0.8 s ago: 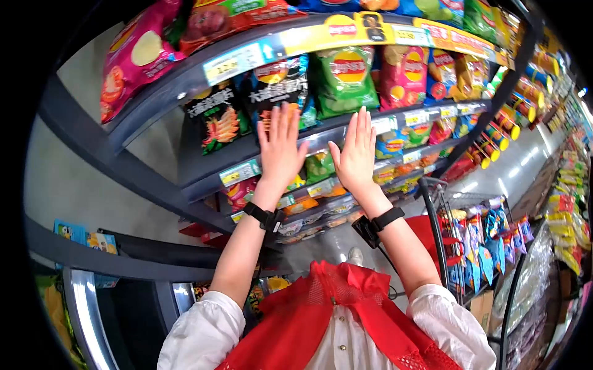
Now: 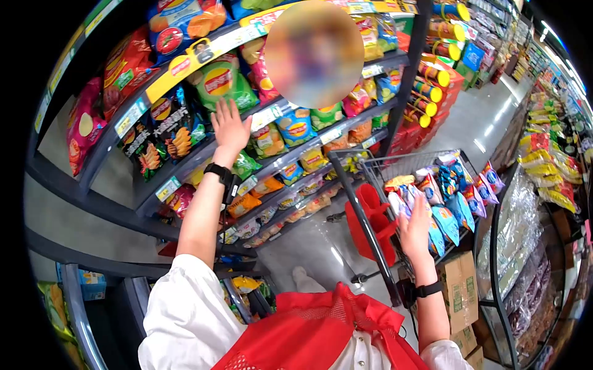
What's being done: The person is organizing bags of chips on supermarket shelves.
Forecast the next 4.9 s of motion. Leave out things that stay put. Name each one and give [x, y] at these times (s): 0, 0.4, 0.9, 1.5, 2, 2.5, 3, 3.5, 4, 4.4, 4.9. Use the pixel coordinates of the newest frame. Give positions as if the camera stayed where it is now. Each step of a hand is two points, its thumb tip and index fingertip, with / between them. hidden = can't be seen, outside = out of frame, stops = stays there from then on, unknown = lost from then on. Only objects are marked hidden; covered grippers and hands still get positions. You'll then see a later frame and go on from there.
black and blue Lay's chip bag: [453, 176] [453, 176] [453, 176] [451, 176] [447, 167] [461, 262] [313, 348] [227, 291] [194, 205] [182, 191] [177, 186]
left hand: [250, 115]/[231, 97] [369, 163]/[368, 136] [421, 180]/[423, 156] [410, 214]/[406, 193] [408, 212]/[401, 188] [412, 284]/[422, 212] [305, 342]/[281, 294] [239, 292]/[214, 264] [209, 226]/[194, 198] [197, 218]/[184, 194] [192, 209]/[181, 192]
right hand: [400, 212]/[417, 194] [394, 254]/[402, 255] [403, 250]/[407, 250] [440, 172]/[439, 169] [449, 147]/[447, 148] [442, 238]/[436, 244] [283, 302]/[278, 294] [235, 249]/[235, 242] [207, 193]/[204, 185] [194, 163]/[193, 161] [188, 157]/[193, 152]

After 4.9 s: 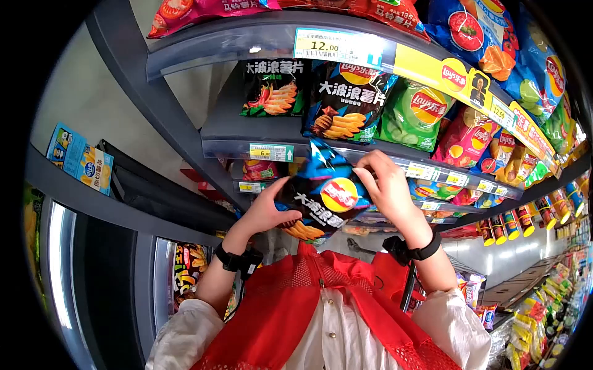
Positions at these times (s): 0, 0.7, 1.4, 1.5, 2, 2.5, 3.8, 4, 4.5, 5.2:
black and blue Lay's chip bag: [324, 197] [332, 182] [311, 217] [309, 219] [299, 205] [292, 204] [293, 201] [293, 200] [280, 189] [251, 98]
left hand: [300, 213]/[292, 175] [305, 203]/[293, 167] [295, 187]/[297, 180] [286, 183]/[287, 179] [240, 169]/[252, 172] [235, 175]/[247, 173] [236, 184]/[238, 193] [234, 180]/[242, 188] [296, 187]/[303, 174] [256, 128]/[230, 104]
right hand: [357, 167]/[365, 164] [402, 152]/[398, 138] [304, 211]/[310, 181] [308, 211]/[314, 184] [352, 189]/[347, 184] [344, 187]/[342, 185] [346, 195]/[348, 194] [353, 202]/[358, 193] [286, 212]/[302, 165] [270, 113]/[292, 75]

